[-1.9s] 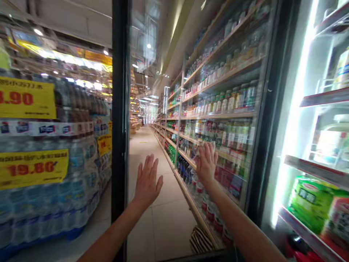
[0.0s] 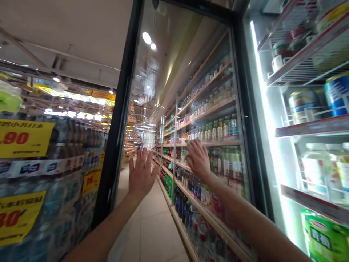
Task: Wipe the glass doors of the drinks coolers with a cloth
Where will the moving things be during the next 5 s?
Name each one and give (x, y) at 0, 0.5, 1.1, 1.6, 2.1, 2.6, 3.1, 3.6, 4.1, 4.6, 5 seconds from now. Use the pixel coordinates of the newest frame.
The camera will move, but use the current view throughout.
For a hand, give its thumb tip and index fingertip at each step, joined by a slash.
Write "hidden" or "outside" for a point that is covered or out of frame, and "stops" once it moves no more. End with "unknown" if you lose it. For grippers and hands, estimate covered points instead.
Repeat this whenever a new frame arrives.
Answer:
small grey-white cloth: (193, 147) (190, 136) (161, 141) (129, 145) (138, 139) (183, 128) (218, 138) (230, 150) (222, 151) (235, 159) (229, 167)
left hand: (155, 166)/(152, 151) (153, 149)/(147, 136) (142, 158)/(141, 144) (108, 158)/(105, 142) (111, 155)/(108, 139) (151, 157)/(151, 142) (164, 159)/(160, 145) (164, 159)/(160, 144) (164, 161)/(161, 146) (167, 171)/(166, 157) (170, 177)/(170, 162)
right hand: (190, 155)/(188, 145) (187, 144)/(184, 135) (159, 148)/(152, 140) (130, 156)/(121, 148) (137, 149)/(131, 140) (177, 137)/(174, 128) (211, 143)/(212, 135) (225, 152)/(226, 143) (217, 154)/(217, 144) (229, 160)/(232, 151) (222, 170)/(222, 159)

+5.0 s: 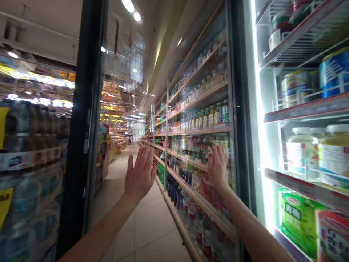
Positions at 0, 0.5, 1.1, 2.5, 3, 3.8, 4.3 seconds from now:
small grey-white cloth: (216, 153) (221, 156) (222, 158) (216, 167) (209, 171) (173, 176) (171, 157)
left hand: (154, 165)/(152, 150) (154, 166)/(153, 150) (157, 173)/(154, 157) (164, 193)/(161, 176) (163, 199)/(161, 181) (174, 192)/(173, 175) (172, 170)/(178, 157)
right hand: (210, 156)/(210, 145) (214, 160)/(217, 149) (215, 162)/(219, 151) (208, 171)/(212, 159) (203, 177)/(205, 164) (181, 182)/(179, 162) (202, 158)/(206, 144)

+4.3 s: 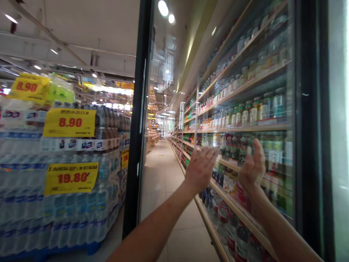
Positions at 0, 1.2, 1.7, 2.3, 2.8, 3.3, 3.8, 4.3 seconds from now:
small grey-white cloth: (208, 154) (168, 130) (179, 141) (211, 182) (200, 182) (187, 177) (176, 169) (160, 154)
left hand: (208, 167)/(216, 154) (180, 143)/(177, 128) (187, 156)/(188, 142) (208, 194)/(219, 186) (195, 192)/(207, 185) (186, 189)/(196, 179) (179, 183)/(186, 172) (168, 170)/(169, 156)
right hand: (246, 158)/(252, 143) (229, 159)/(230, 146) stops

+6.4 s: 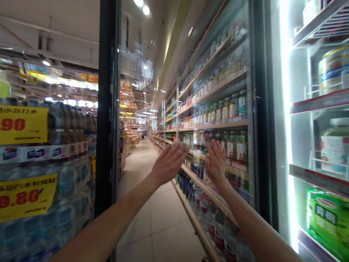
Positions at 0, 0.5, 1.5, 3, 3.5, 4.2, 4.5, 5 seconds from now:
small grey-white cloth: (181, 148) (181, 132) (178, 179) (150, 168) (155, 188) (203, 176) (180, 195) (191, 192)
left hand: (181, 163)/(189, 153) (187, 149)/(192, 137) (173, 192)/(185, 184) (154, 187)/(158, 172) (152, 208)/(146, 189) (147, 222)/(149, 202) (156, 219)/(160, 197) (160, 217)/(161, 196)
right hand: (207, 156)/(206, 143) (207, 156)/(206, 143) (211, 156)/(209, 142) (186, 194)/(181, 179) (156, 210)/(149, 196) (198, 183)/(203, 169) (183, 208)/(174, 197) (190, 207)/(182, 193)

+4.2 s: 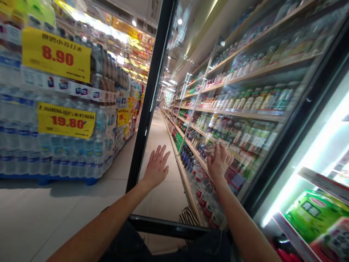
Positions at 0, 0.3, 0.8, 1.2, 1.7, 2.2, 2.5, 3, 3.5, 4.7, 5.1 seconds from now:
small grey-white cloth: (216, 150) (192, 158) (201, 159) (217, 163) (216, 159) (219, 163) (235, 175) (214, 168) (203, 165) (179, 164) (187, 160)
left hand: (165, 165)/(170, 153) (171, 166)/(177, 153) (174, 166)/(178, 153) (176, 166)/(178, 152) (175, 166)/(178, 153) (176, 167)/(178, 153) (176, 167)/(178, 153) (168, 170)/(170, 157) (157, 175)/(159, 161) (155, 174)/(156, 160) (163, 171)/(167, 157)
right hand: (211, 154)/(219, 145) (192, 167)/(188, 157) (197, 168)/(194, 157) (213, 167)/(217, 157) (212, 164)/(214, 153) (214, 167)/(219, 156) (229, 174)/(237, 166) (207, 172)/(211, 161) (195, 171)/(196, 160) (180, 173)/(175, 162) (185, 168)/(184, 157)

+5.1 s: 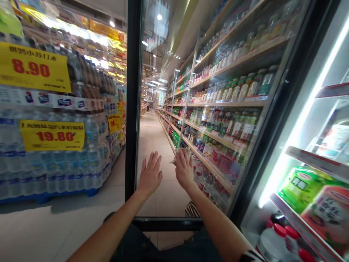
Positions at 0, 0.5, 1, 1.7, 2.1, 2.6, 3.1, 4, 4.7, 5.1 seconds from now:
small grey-white cloth: (181, 156) (182, 152) (180, 153) (217, 151) (217, 151) (225, 156) (220, 149) (186, 137) (156, 138) (152, 142)
left hand: (159, 170)/(161, 156) (161, 167)/(162, 153) (160, 167)/(163, 152) (161, 166)/(162, 151) (170, 165)/(173, 151) (176, 167)/(180, 153) (170, 161)/(171, 147) (151, 158)/(151, 143) (145, 154)/(143, 138) (143, 151)/(139, 135)
right hand: (179, 164)/(177, 154) (178, 159)/(179, 149) (178, 160)/(176, 150) (209, 153)/(213, 144) (211, 155)/(213, 145) (218, 158)/(222, 148) (213, 150)/(218, 141) (179, 144)/(178, 134) (156, 145)/(150, 137) (152, 149)/(146, 143)

